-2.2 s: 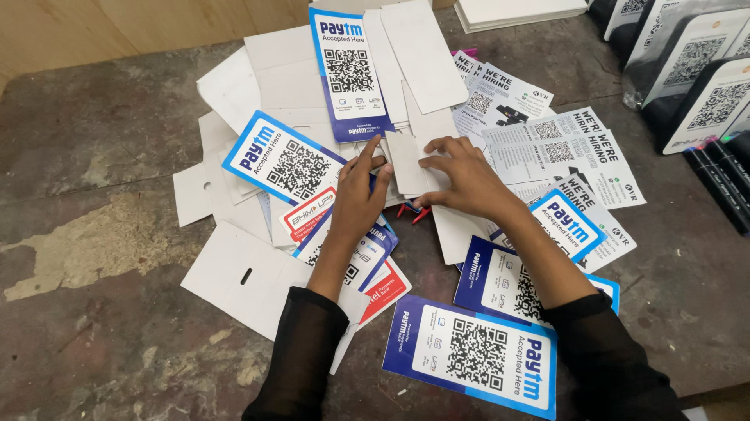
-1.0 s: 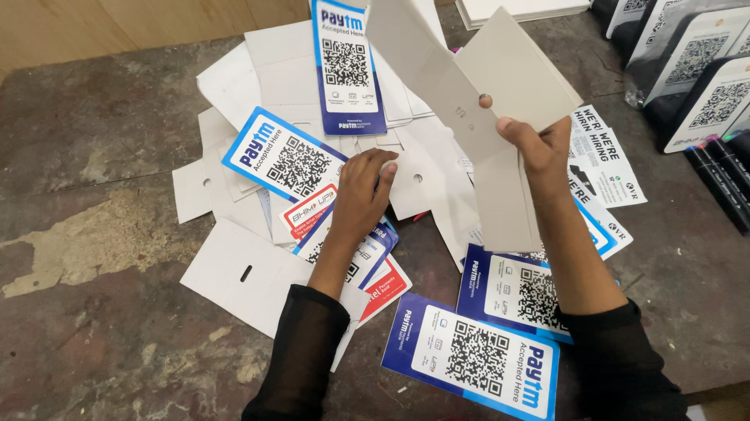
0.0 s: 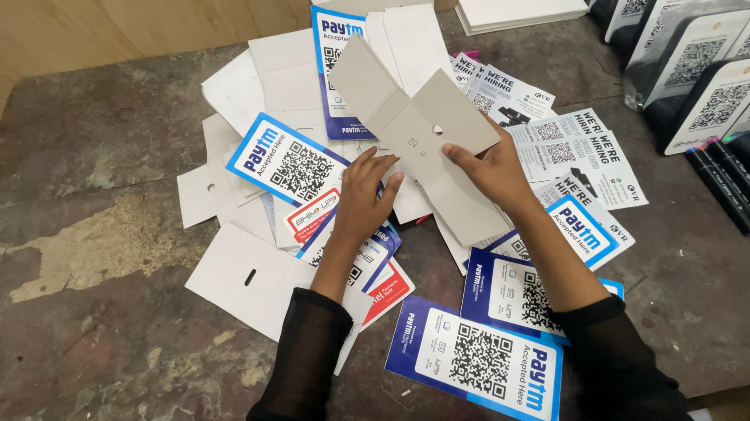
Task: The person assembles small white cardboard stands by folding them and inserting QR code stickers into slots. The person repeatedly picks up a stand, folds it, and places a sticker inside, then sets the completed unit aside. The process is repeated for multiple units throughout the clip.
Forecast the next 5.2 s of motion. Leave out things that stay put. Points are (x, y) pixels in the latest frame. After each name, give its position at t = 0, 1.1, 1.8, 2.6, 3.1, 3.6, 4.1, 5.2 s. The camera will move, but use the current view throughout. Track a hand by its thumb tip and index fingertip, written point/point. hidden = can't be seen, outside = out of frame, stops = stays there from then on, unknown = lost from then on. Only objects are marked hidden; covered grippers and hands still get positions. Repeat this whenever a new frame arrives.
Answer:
white T-shaped cardboard cutout: (424, 145) (406, 140) (353, 173) (548, 65) (593, 62) (579, 27) (532, 26) (522, 31)
"We're hiring" flyers: (504, 101) (504, 101) (504, 101) (504, 101) (515, 85) (520, 93) (507, 88) (484, 97)
left hand: (401, 175)/(396, 159) (378, 155)/(394, 156) (303, 136)/(345, 128) (450, 126)/(451, 109) (527, 141)/(513, 99) (513, 157)/(508, 121) (512, 141)/(505, 116) (471, 63)/(462, 52)
right hand: (447, 150)/(454, 114) (432, 163)/(428, 147) (421, 246)/(402, 178) (534, 129)/(554, 87) (560, 130)/(593, 91) (575, 108)/(593, 62) (543, 79)/(542, 40) (540, 78)/(530, 49)

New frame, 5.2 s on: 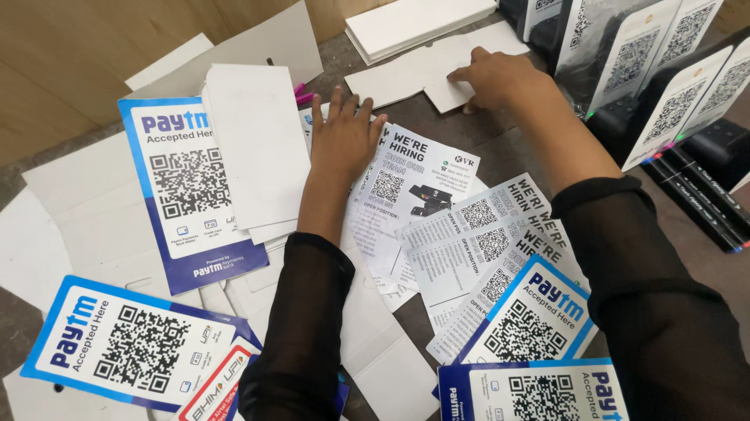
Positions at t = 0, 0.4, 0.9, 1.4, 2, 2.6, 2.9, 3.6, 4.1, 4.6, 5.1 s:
white T-shaped cardboard cutout: (436, 66) (434, 69) (429, 68) (430, 67) (428, 70) (434, 98) stops
stack of white T-shaped cardboard cutouts: (369, 322) (369, 322) (369, 322) (369, 322) (369, 322) (369, 322) (369, 322) (329, 326) (331, 318) (334, 320) (340, 313)
left hand: (382, 116)/(368, 99) (387, 120)/(367, 104) (389, 121)/(364, 113) (387, 128)/(364, 113) (388, 136)/(371, 113) (325, 378)/(303, 340) (318, 407)/(292, 364) (281, 408)/(262, 369) (269, 410)/(278, 372) (274, 417)/(273, 375) outside/(267, 376)
right hand: (471, 112)/(451, 76) (480, 104)/(446, 77) (485, 95)/(446, 73) (476, 89)/(449, 69) (474, 116)/(449, 85) (395, 364)/(381, 311) (377, 376)/(373, 313) (365, 388)/(358, 322) (419, 327)/(401, 317) (411, 360)/(386, 311) (383, 366)/(377, 321)

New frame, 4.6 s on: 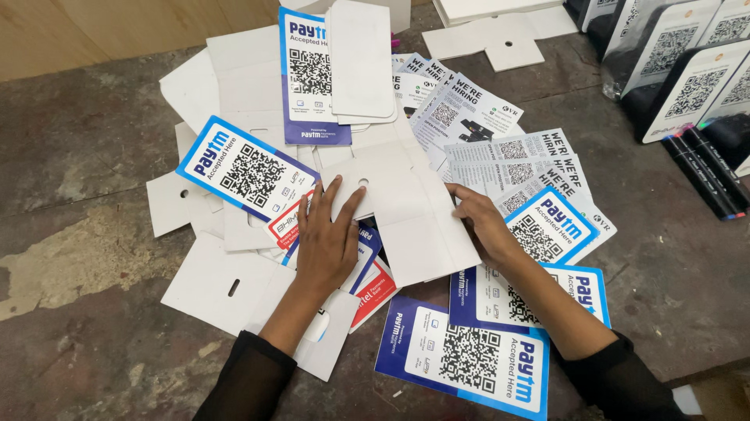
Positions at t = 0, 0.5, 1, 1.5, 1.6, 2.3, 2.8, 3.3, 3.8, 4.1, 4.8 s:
stack of white T-shaped cardboard cutouts: (396, 187) (402, 182) (410, 189) (375, 194) (374, 192) (370, 189) (372, 200) (375, 209) (354, 181) (425, 194) (587, 51)
left hand: (353, 222)/(361, 188) (357, 237)/(357, 187) (351, 237)/(350, 187) (315, 206)/(347, 202) (332, 216)/(338, 201) (336, 214)/(349, 204) (320, 233)/(360, 221) (324, 269)/(380, 242) (384, 223)/(382, 194) (463, 216)/(461, 181) (469, 158)/(469, 120)
right hand: (452, 210)/(435, 188) (431, 209)/(428, 193) (454, 229)/(437, 191) (434, 234)/(423, 194) (436, 234)/(424, 192) (411, 249)/(435, 176) (419, 243)/(437, 177) (424, 246)/(437, 177) (428, 232)/(440, 186) (433, 242)/(465, 171) (546, 107)/(610, 73)

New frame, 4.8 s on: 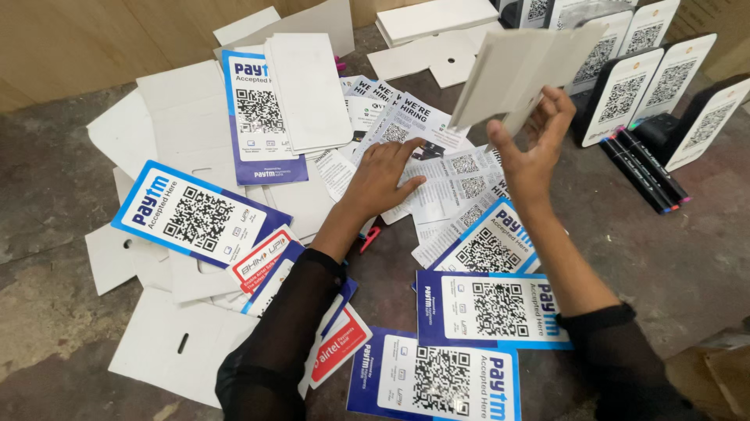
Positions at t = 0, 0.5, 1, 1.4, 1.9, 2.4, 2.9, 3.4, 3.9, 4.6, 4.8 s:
stack of white T-shaped cardboard cutouts: (521, 72) (465, 38) (451, 50) (451, 48) (451, 48) (449, 47) (447, 47) (442, 56) stops
blue Paytm QR card: (199, 218) (199, 218) (199, 218) (199, 218) (199, 218) (199, 218) (199, 218) (199, 218) (199, 218) (185, 220) (222, 186)
red Airtel QR card: (337, 344) (337, 344) (337, 344) (337, 344) (337, 344) (337, 344) (337, 344) (337, 344) (337, 344) (337, 344) (302, 311)
left hand: (424, 179)/(420, 142) (420, 170)/(419, 152) (418, 172)/(420, 157) (418, 173)/(420, 158) (418, 173)/(419, 158) (417, 173)/(418, 158) (416, 172)/(416, 158) (410, 174)/(414, 170) (268, 235)/(254, 207) (182, 241)/(142, 226) (185, 246)/(128, 231)
right hand: (490, 127)/(546, 90) (452, 80)/(489, 46) (440, 78)/(468, 51) (437, 76)/(464, 51) (440, 74)/(465, 50) (439, 72)/(463, 47) (449, 81)/(451, 70) (410, 124)/(409, 110) (342, 279)/(329, 252) (240, 236)/(242, 207) (280, 222)/(286, 205)

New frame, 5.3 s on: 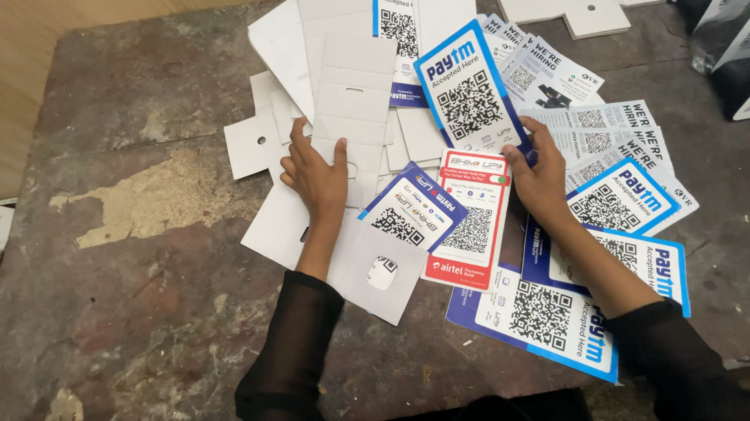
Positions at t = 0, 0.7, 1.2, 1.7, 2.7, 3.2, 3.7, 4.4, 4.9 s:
blue Paytm QR card: (472, 103) (489, 103) stops
red Airtel QR card: (468, 220) (463, 242) stops
white slotted rectangular cardboard pieces: (352, 117) (427, 96) (481, 158) (482, 155) (517, 135) (549, 111) (580, 84) (576, 92) (666, 89)
left hand: (345, 145)/(301, 119) (392, 133)/(380, 112) (369, 142)/(350, 122) (346, 143)/(304, 115) (432, 182)/(467, 208) (473, 197)/(476, 179) (482, 169)/(478, 160) (483, 170)/(481, 154) (544, 134)/(540, 126)
right hand: (507, 148)/(518, 121) (497, 185)/(495, 145) (493, 175)/(508, 139) (490, 178)/(507, 142) (518, 155)/(517, 136) (556, 140)/(537, 113) (553, 150)/(526, 140) (551, 140)/(531, 120) (671, 110)/(666, 95)

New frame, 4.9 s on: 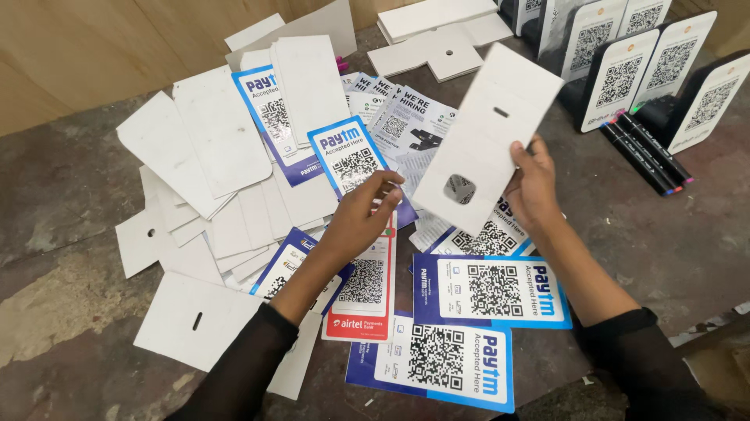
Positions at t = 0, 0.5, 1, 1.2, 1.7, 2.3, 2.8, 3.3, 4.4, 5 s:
white slotted rectangular cardboard pieces: (490, 138) (525, 130) (523, 132) (532, 131) (530, 130) (511, 132) (489, 99) (484, 92) stops
"We're hiring" flyers: (408, 133) (413, 138) (423, 137) (420, 139) (411, 152) (409, 161) (407, 154) stops
left hand: (400, 192)/(401, 182) (445, 109)/(434, 92) (452, 113)/(439, 91) (447, 116)/(429, 93) (439, 134)/(420, 109) (439, 156)/(437, 134) (449, 176)/(450, 156) (451, 170)/(448, 141) (451, 151)/(439, 133) (450, 151)/(443, 133)
right hand: (516, 147)/(511, 133) (550, 144)/(560, 133) (552, 145)/(556, 137) (561, 144)/(563, 134) (559, 143)/(561, 131) (542, 136)/(548, 130) (509, 102)/(522, 101) (505, 96)/(517, 95) (517, 101)/(517, 102) (517, 97)/(519, 100)

